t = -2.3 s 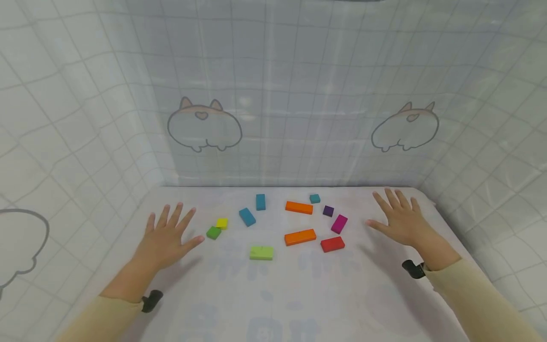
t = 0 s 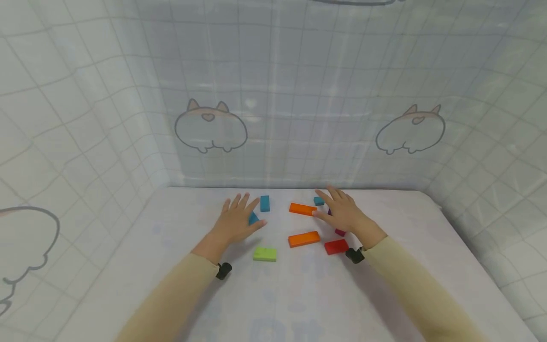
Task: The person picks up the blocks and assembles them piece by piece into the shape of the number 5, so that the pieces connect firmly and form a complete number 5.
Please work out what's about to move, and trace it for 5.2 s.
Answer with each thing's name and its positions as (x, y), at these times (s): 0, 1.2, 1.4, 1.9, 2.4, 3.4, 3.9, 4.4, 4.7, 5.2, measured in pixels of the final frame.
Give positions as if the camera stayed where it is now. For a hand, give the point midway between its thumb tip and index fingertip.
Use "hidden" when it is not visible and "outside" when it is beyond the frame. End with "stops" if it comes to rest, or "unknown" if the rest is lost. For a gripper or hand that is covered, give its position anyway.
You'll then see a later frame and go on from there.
blue rectangular block: (265, 203) (265, 203) (265, 203) (265, 201) (267, 204) (273, 209) stops
left hand: (254, 211) (259, 197) (259, 198) (258, 201) (259, 203) (267, 210) stops
right hand: (309, 203) (301, 206) (302, 207) (304, 212) (304, 213) (298, 210) stops

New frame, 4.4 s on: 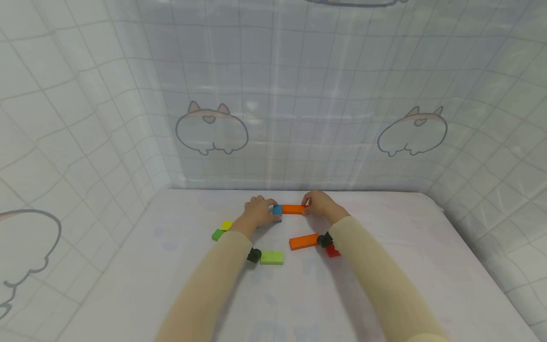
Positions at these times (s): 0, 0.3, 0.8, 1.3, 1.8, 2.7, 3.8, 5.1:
right hand: (296, 212) (296, 212) (296, 211) (301, 200) (312, 201) (312, 208) (308, 211) (307, 212)

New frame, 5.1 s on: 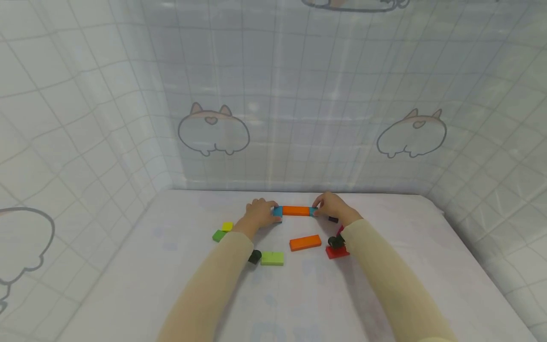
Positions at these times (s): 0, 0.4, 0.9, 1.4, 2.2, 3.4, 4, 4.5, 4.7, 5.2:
blue rectangular block: hidden hidden hidden (257, 222) (253, 221) (255, 222) (263, 228) (269, 231) (271, 232) (273, 232)
right hand: (307, 213) (307, 212) (307, 208) (307, 212) (307, 233) (306, 242) (303, 240) stops

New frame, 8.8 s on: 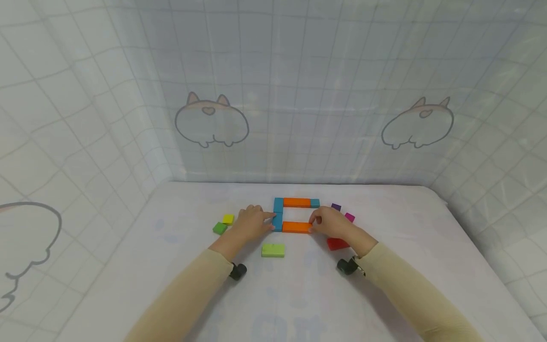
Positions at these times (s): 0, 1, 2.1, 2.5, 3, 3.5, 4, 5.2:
right hand: (302, 229) (302, 229) (302, 229) (303, 230) (303, 230) (304, 227) (317, 212) (331, 209)

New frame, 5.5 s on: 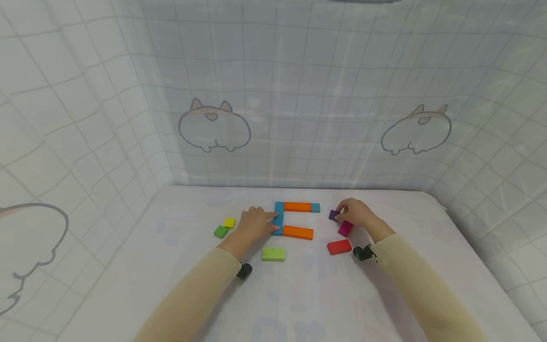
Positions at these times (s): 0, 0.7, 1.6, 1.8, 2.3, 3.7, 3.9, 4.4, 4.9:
small purple square block: (333, 215) (323, 225) (319, 232) stops
right hand: (331, 217) (318, 227) (315, 234) (315, 235) (314, 237) (313, 237) (313, 235) (321, 235) (330, 241)

